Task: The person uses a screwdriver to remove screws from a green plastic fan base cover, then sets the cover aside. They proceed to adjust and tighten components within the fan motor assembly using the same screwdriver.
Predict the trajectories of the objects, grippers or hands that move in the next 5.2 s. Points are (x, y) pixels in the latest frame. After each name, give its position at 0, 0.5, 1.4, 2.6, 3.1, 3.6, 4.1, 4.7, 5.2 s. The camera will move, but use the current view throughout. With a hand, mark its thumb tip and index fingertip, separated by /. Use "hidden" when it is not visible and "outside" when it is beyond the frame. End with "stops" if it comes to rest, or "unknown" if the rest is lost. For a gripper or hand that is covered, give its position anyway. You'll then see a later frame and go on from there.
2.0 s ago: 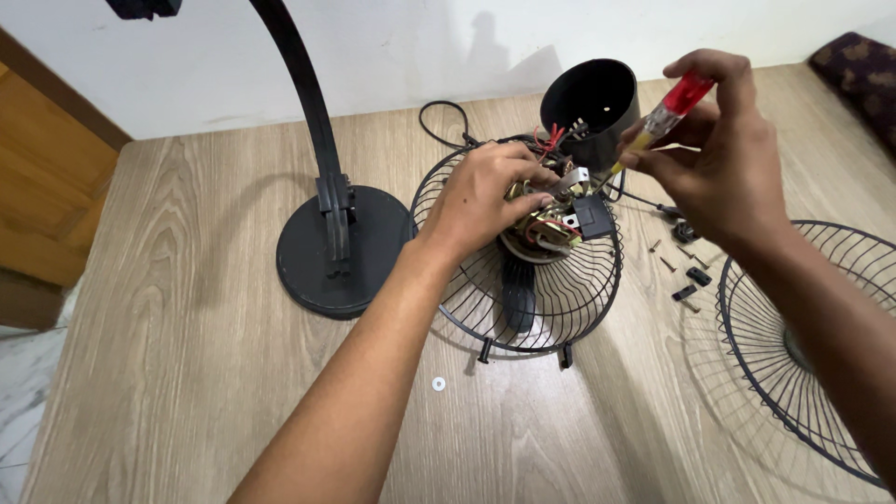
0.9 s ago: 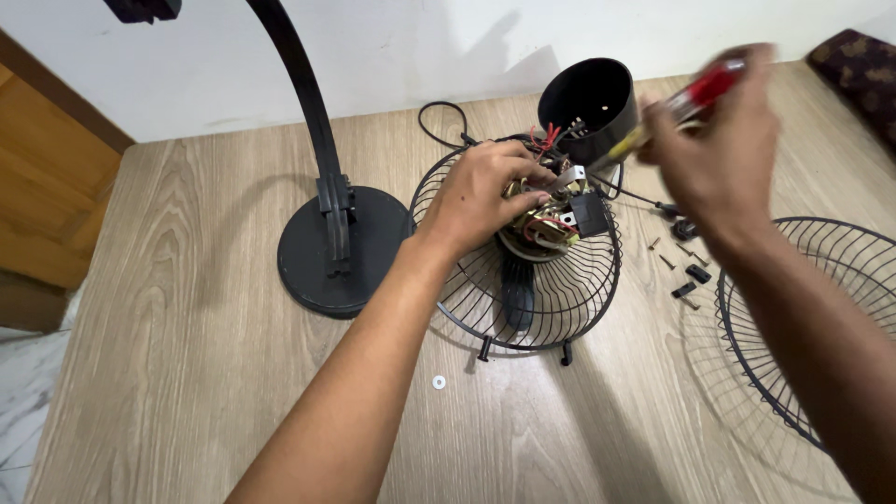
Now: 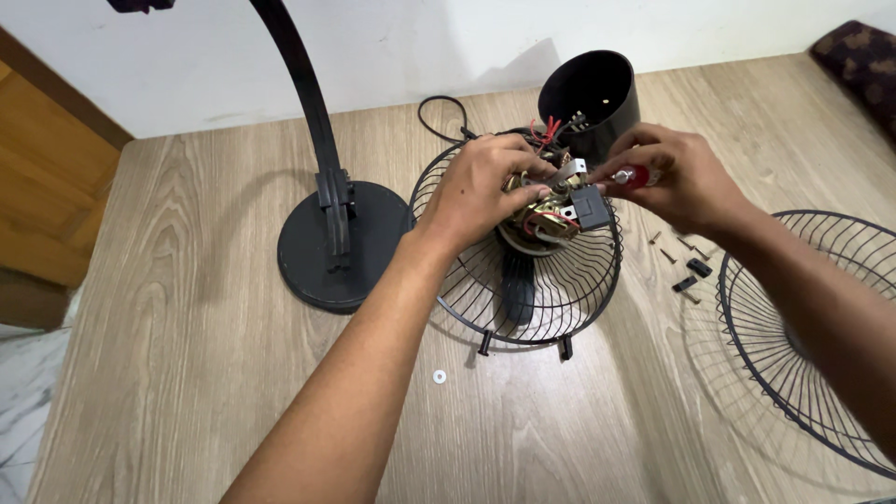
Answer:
red-handled screwdriver: (629, 178) (642, 153) (675, 126) (657, 110) (663, 121) (675, 129) (689, 137) (699, 174) (696, 181)
left hand: (546, 195)/(550, 173) (545, 196)/(549, 173) (548, 196)/(552, 174) (550, 197)/(554, 174) (552, 199)/(555, 175) (549, 199)/(551, 173) (574, 247)/(520, 139) (528, 252)/(556, 161) (561, 223)/(546, 150)
right hand: (603, 193)/(594, 181) (624, 179)/(615, 157) (671, 127)/(700, 98) (651, 125)/(677, 54) (648, 119)/(702, 80) (651, 113)/(712, 90) (702, 117)/(741, 95) (684, 186)/(751, 133) (663, 190)/(737, 143)

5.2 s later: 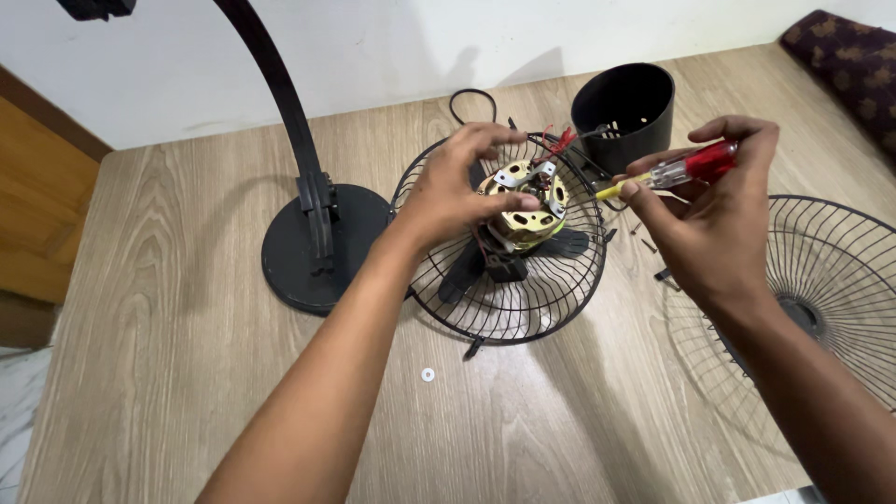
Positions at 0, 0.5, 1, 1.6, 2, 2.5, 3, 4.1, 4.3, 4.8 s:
red-handled screwdriver: (664, 175) (638, 171) (628, 162) (631, 161) (632, 161) (634, 159) (626, 162) (635, 175) (630, 174) (630, 150)
left hand: (537, 219)/(522, 148) (519, 195)/(524, 173) (514, 194)/(507, 167) (505, 189)/(509, 168) stops
right hand: (633, 184)/(701, 136) (619, 183)/(663, 129) (615, 177)/(649, 121) (615, 179)/(653, 121) (618, 178)/(653, 125) (619, 176)/(656, 122) (607, 155)/(645, 132) (612, 165)/(669, 124) (603, 170)/(662, 129) (596, 150)/(666, 89)

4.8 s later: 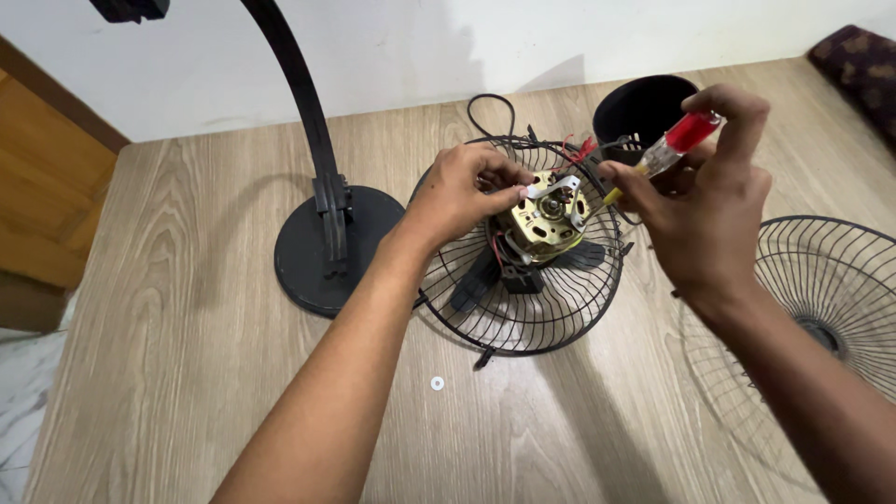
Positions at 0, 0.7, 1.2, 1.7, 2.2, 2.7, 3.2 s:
red-handled screwdriver: (655, 160) (650, 164) (645, 192) (763, 170) (659, 211) (669, 216) (659, 218)
fan motor assembly with wire guard: (542, 225) (540, 227) (541, 226) (540, 228) (537, 224) (527, 224) (524, 223)
left hand: (524, 195)/(528, 180) (524, 194)/(527, 181) (524, 195)/(526, 183) (522, 196)/(524, 183) (521, 194)/(523, 184) (505, 190)/(510, 180) (499, 187)/(502, 175)
right hand: (619, 158)/(696, 99) (623, 186)/(680, 112) (607, 188)/(692, 147) (729, 187)/(720, 179) (634, 234)/(638, 234) (639, 244)/(650, 248) (636, 242)/(636, 243)

